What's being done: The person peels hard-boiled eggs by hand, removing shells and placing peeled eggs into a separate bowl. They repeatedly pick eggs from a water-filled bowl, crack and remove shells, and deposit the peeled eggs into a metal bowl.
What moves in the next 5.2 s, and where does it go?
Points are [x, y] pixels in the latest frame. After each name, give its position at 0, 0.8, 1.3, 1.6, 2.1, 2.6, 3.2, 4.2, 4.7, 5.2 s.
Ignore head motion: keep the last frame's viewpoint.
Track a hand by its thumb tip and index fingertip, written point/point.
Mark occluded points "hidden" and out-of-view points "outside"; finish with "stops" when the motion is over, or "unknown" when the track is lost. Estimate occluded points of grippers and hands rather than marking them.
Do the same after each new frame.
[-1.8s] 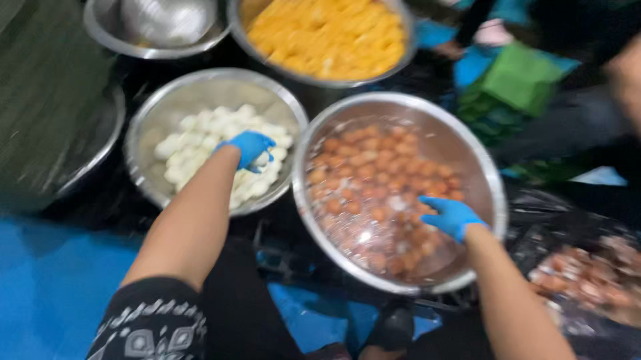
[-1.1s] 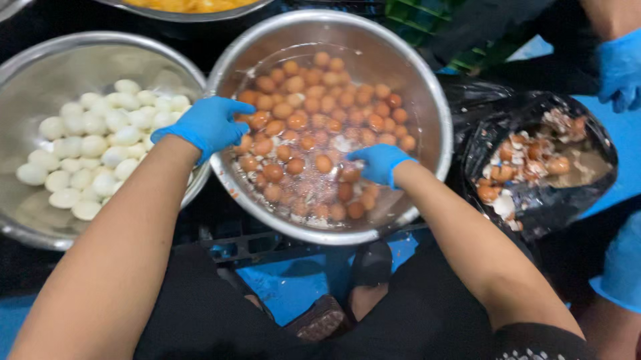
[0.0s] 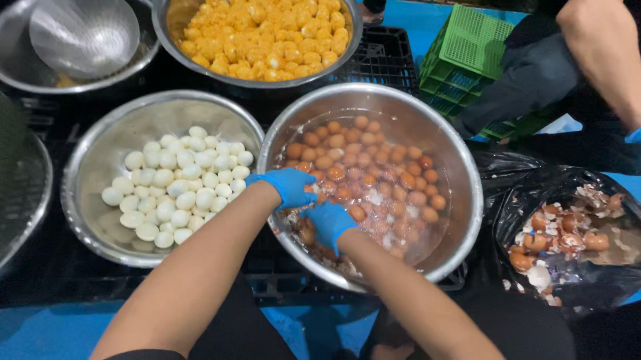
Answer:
brown boiled egg: hidden [359, 267] [356, 252] [352, 261] [353, 244] [373, 218] [378, 211] [373, 218] [376, 207] [370, 210]
left hand: [315, 200]/[315, 180] [333, 227]/[336, 205] [340, 232]/[342, 211] [344, 235]/[347, 213] [348, 237]/[350, 214] [366, 218]/[370, 203] [372, 217]/[364, 205] [378, 228]/[375, 203] [372, 217]/[374, 189] [373, 216]/[373, 201]
right hand: [313, 229]/[302, 213] [353, 277]/[341, 256] [348, 264]/[348, 240] [343, 274]/[341, 249] [341, 254]/[344, 237] [375, 229]/[368, 200] [390, 223]/[387, 196] [387, 224]/[377, 200] [382, 224]/[385, 191] [380, 221]/[379, 194]

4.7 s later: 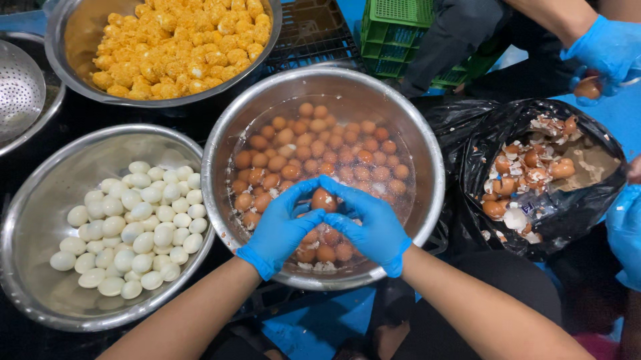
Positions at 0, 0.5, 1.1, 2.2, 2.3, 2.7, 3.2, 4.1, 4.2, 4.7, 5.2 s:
left hand: [322, 212]/[320, 180] [324, 210]/[324, 193] [318, 205]/[319, 183] [333, 223]/[327, 190] [332, 222]/[328, 188] [329, 219]/[325, 182] [318, 214]/[319, 187] [319, 218]/[325, 182] [317, 212]/[319, 176] [325, 205]/[324, 177] [330, 214]/[332, 190]
right hand: [333, 217]/[328, 182] [331, 214]/[323, 186] [349, 194]/[346, 181] [343, 200]/[333, 185] [346, 199]/[334, 185] [356, 188]/[339, 181] [412, 143]/[404, 133] [343, 204]/[332, 184] [343, 204]/[333, 181] [332, 221]/[330, 176] [340, 213]/[329, 185]

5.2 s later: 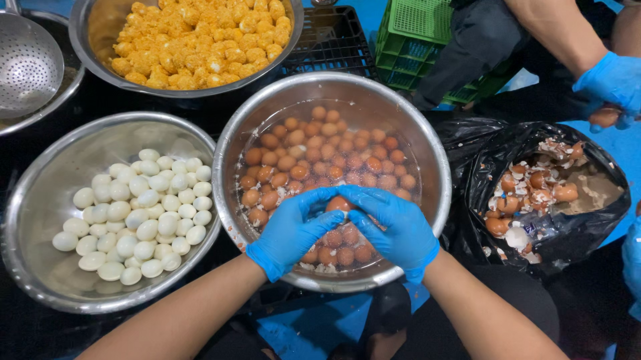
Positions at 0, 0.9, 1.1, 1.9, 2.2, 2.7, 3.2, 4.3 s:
brown boiled egg: hidden hidden hidden hidden hidden [312, 267] [310, 252] [336, 194]
left hand: [341, 216]/[343, 194] [328, 208]/[334, 189] [338, 215]/[343, 199] [300, 195]/[301, 189] [304, 199]/[307, 189] [308, 203]/[312, 196] [309, 204]/[315, 195] [329, 193]/[334, 184]
right hand: [351, 217]/[343, 188] [351, 218]/[346, 184] [347, 220]/[341, 183] [317, 257]/[308, 232] [306, 253]/[301, 234] [304, 257]/[305, 261] [301, 263]/[299, 250] [345, 202]/[336, 171]

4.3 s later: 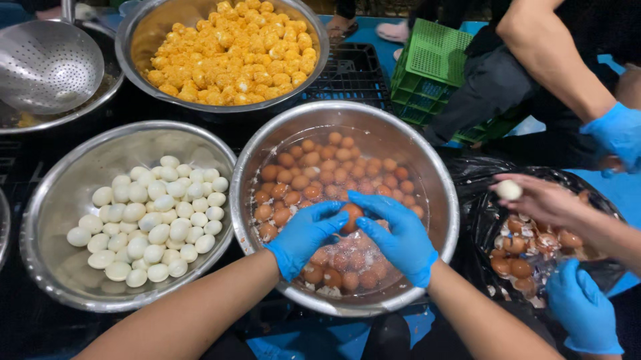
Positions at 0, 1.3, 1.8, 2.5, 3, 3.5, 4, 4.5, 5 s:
left hand: [343, 215]/[347, 208] [351, 241]/[350, 214] [364, 240]/[360, 216] [351, 234]/[355, 204] [352, 241]/[348, 216] [359, 239]/[355, 216] [353, 240]/[352, 213] [348, 237]/[349, 210] [352, 240]/[343, 217]
right hand: [359, 226]/[353, 196] [377, 227]/[366, 194] [366, 225]/[359, 204] [377, 227]/[361, 199] [362, 237]/[354, 212] [367, 231]/[358, 212] [371, 225]/[365, 208] [360, 243]/[359, 210] [358, 237]/[357, 212]

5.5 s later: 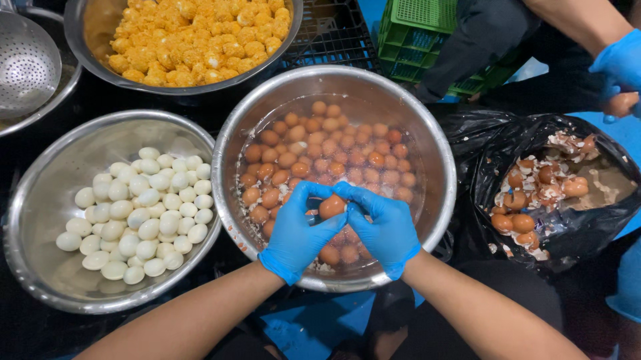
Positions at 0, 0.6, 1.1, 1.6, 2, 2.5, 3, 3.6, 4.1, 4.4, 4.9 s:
right hand: [349, 211]/[343, 189] [352, 216]/[349, 187] [351, 215]/[344, 191] [354, 210]/[346, 189] [364, 201]/[350, 181] [352, 214]/[347, 194] [353, 207]/[344, 189] [357, 208]/[348, 183] [355, 204]/[347, 187] [356, 204]/[349, 185] [364, 196]/[355, 182]

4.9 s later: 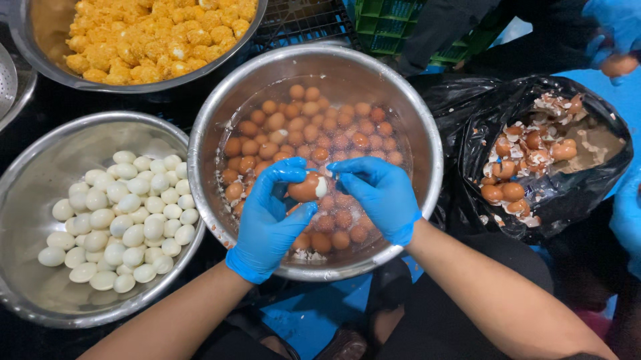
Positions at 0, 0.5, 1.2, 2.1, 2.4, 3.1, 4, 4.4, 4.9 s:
brown boiled egg: [307, 187] [317, 189] [316, 205] [318, 194] [319, 191] [311, 193] [318, 196] [314, 189] [306, 183]
left hand: [313, 211]/[301, 178] [322, 211]/[311, 172] [319, 212]/[315, 188] [329, 214]/[320, 174] [328, 212]/[320, 172] [326, 212]/[310, 170] [328, 213]/[320, 176] [321, 207]/[309, 167] [304, 195]/[297, 166]
right hand: [346, 180]/[336, 166] [336, 188]/[324, 167] [328, 197]/[319, 191] [331, 196]/[325, 175] [338, 185]/[327, 166] [333, 198]/[325, 166] [335, 192]/[327, 169] [335, 184]/[326, 163] [334, 190]/[318, 171]

